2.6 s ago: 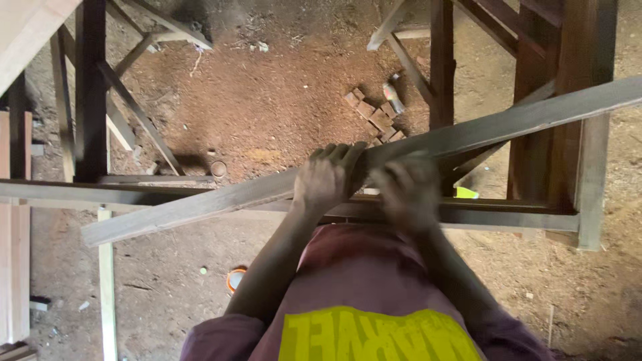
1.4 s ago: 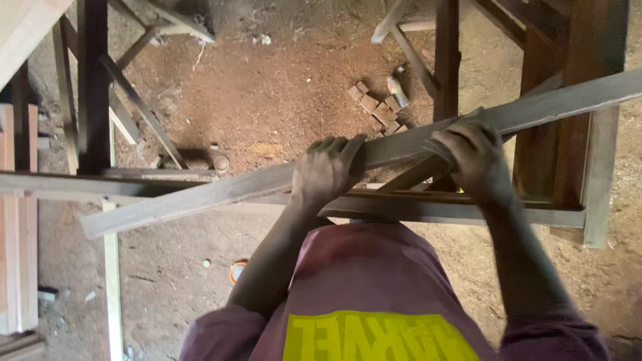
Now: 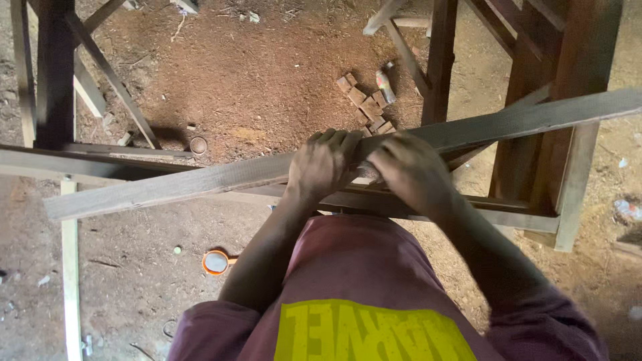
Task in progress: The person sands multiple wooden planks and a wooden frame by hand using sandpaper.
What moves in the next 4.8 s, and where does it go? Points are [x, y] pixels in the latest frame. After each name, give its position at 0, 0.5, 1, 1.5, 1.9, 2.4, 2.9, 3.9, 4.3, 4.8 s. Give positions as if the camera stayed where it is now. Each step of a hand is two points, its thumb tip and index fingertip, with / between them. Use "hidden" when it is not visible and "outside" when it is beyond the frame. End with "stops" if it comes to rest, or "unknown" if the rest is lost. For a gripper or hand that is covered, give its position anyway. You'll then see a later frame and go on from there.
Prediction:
long brown wooden plank: [351, 153] [354, 155] [382, 152] [398, 149] [400, 148] [403, 147] [408, 148] [406, 147] [400, 148] [398, 151]
folded piece of sandpaper: [391, 150] [390, 176] [478, 162] [516, 156] [498, 168] [456, 164] [452, 164] [502, 166] [483, 156] [559, 141]
left hand: [362, 161]/[357, 135] [358, 164]/[352, 137] [354, 176]/[350, 138] [397, 177]/[393, 132] [389, 166]/[387, 131] [406, 162]/[399, 129] [410, 169]/[403, 133] [414, 168]/[400, 136] [413, 166]/[402, 131] [407, 168]/[397, 133]
right hand: [382, 158]/[376, 156] [377, 186]/[375, 176] [448, 163]/[452, 154] [467, 161]/[477, 157] [453, 167]/[459, 162] [465, 170]/[466, 161] [421, 181]/[425, 172] [464, 173]/[472, 166] [444, 177]/[449, 178] [505, 155]/[513, 149]

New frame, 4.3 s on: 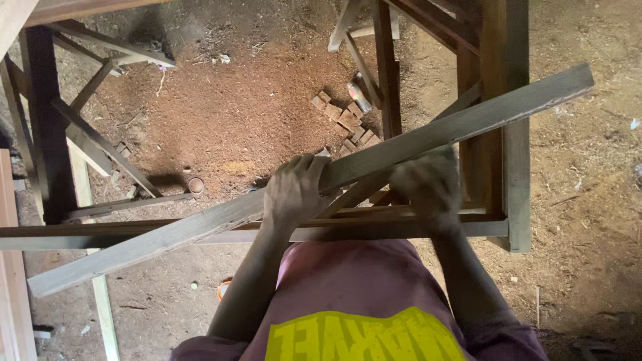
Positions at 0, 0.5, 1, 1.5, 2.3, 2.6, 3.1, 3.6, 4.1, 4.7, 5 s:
folded piece of sandpaper: [426, 162] [476, 143] [450, 163] [452, 149] [492, 144] [519, 132] [539, 126] [587, 104] [574, 114] [565, 91] [596, 77]
left hand: [342, 191]/[324, 161] [340, 193]/[323, 162] [337, 195]/[322, 166] [410, 168]/[397, 131] [415, 166]/[401, 132] [416, 167]/[399, 138] [415, 167]/[401, 134] [415, 169]/[402, 136] [412, 173]/[397, 135] [411, 176]/[398, 136] [409, 165]/[398, 135]
right hand: [393, 189]/[399, 189] [430, 164]/[434, 158] [441, 166]/[445, 161] [418, 175]/[424, 166] [467, 163]/[470, 156] [470, 148]/[472, 146] [518, 127]/[518, 136] [530, 118]/[534, 124] [539, 115]/[536, 109] [524, 100]/[531, 84] [554, 75]/[571, 50]

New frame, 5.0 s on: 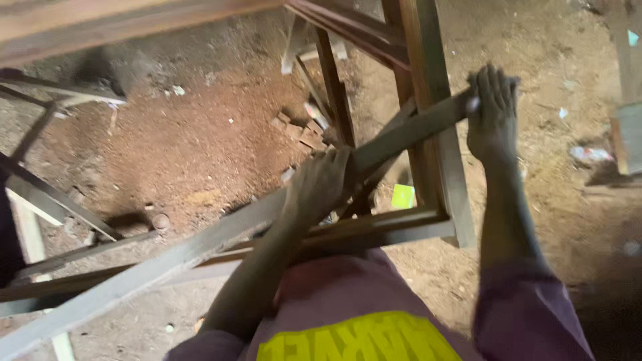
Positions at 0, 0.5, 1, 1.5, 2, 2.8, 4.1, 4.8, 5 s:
long brown wooden plank: [276, 207] [261, 208] [262, 203] [219, 219] [209, 222] [194, 235] [220, 202] [217, 193] [212, 199]
folded piece of sandpaper: [494, 90] [401, 121] [381, 127] [218, 217] [171, 241] [230, 215] [111, 254] [99, 267] [44, 282]
left hand: [355, 181]/[342, 154] [288, 218]/[258, 180] [231, 256]/[181, 221] [165, 293]/[120, 268] [154, 283]/[112, 255] [149, 291]/[99, 265] [152, 262]/[129, 234] [119, 274]/[108, 252] [72, 284]/[63, 261]
right hand: [462, 90]/[471, 69] [385, 136]/[390, 111] [360, 147]/[361, 113] [207, 254]/[197, 224] [162, 268]/[153, 243] [206, 236]/[212, 204] [185, 213]/[209, 194] [180, 200]/[207, 203] [180, 199]/[203, 201]

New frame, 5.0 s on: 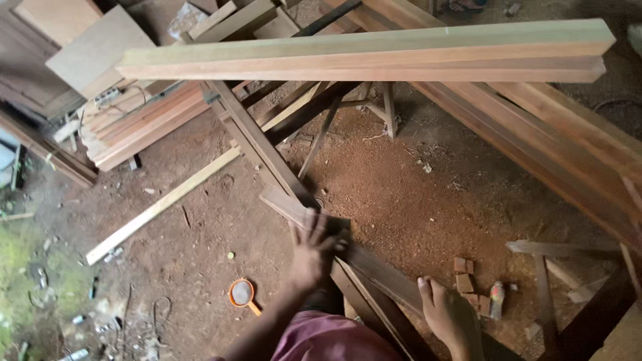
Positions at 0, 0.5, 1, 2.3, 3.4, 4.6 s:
long brown wooden plank: [441, 309] [445, 310] [440, 303] [433, 294] [434, 315] [422, 301]
folded piece of sandpaper: [333, 229] [358, 244] [342, 232] [295, 197] [376, 235] [298, 211]
left hand: [337, 247]/[355, 234] [363, 261]/[369, 246] [333, 252]/[357, 234] [307, 208]/[312, 193] [388, 245]/[394, 233] [306, 232]/[312, 215]
right hand: [426, 280]/[428, 295] [421, 274]/[431, 265] [422, 275]/[430, 295] [420, 272]/[435, 270] [448, 305]/[457, 289] [392, 273]/[401, 255]

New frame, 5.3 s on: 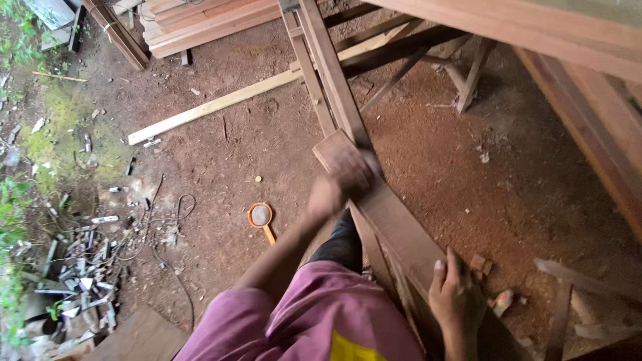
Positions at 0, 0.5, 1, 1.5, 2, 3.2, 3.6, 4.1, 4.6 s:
long brown wooden plank: [451, 301] [459, 305] [441, 280] [427, 271] [417, 245] [415, 251] [414, 244] [417, 250] [413, 251]
folded piece of sandpaper: [359, 165] [370, 186] [370, 178] [356, 178] [340, 154] [353, 157] [342, 149] [357, 180] [361, 175]
left hand: [351, 194]/[370, 186] [367, 208]/[389, 198] [359, 190]/[377, 176] [352, 197]/[362, 178] [346, 187]/[356, 163] [349, 175]/[363, 153] [339, 176]/[357, 156] [341, 193]/[362, 179] [341, 191]/[361, 171]
right hand: [441, 262]/[453, 249] [452, 265]/[460, 262] [420, 233]/[439, 228] [365, 227]/[384, 191] [357, 217]/[389, 181] [363, 211]/[388, 181] [363, 211]/[388, 180] [364, 213]/[388, 183] [370, 212]/[398, 183]

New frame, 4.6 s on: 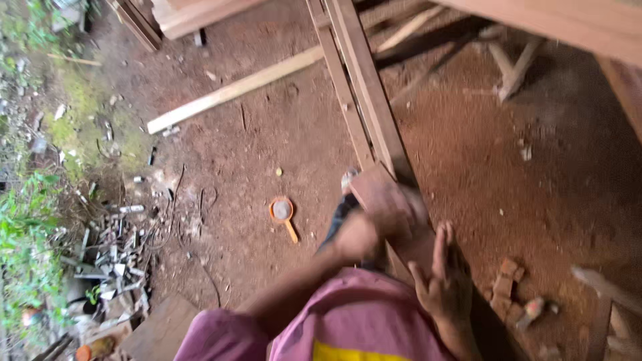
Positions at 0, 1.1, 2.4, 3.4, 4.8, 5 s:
long brown wooden plank: [466, 316] [475, 333] outside outside outside outside
folded piece of sandpaper: [401, 209] [369, 216] outside outside outside outside
left hand: [378, 225]/[403, 206] [370, 246]/[391, 219] [362, 269]/[399, 235] outside/[492, 346] outside outside
right hand: [414, 261]/[448, 226] [429, 236]/[461, 221] [472, 341]/[503, 355] outside outside outside

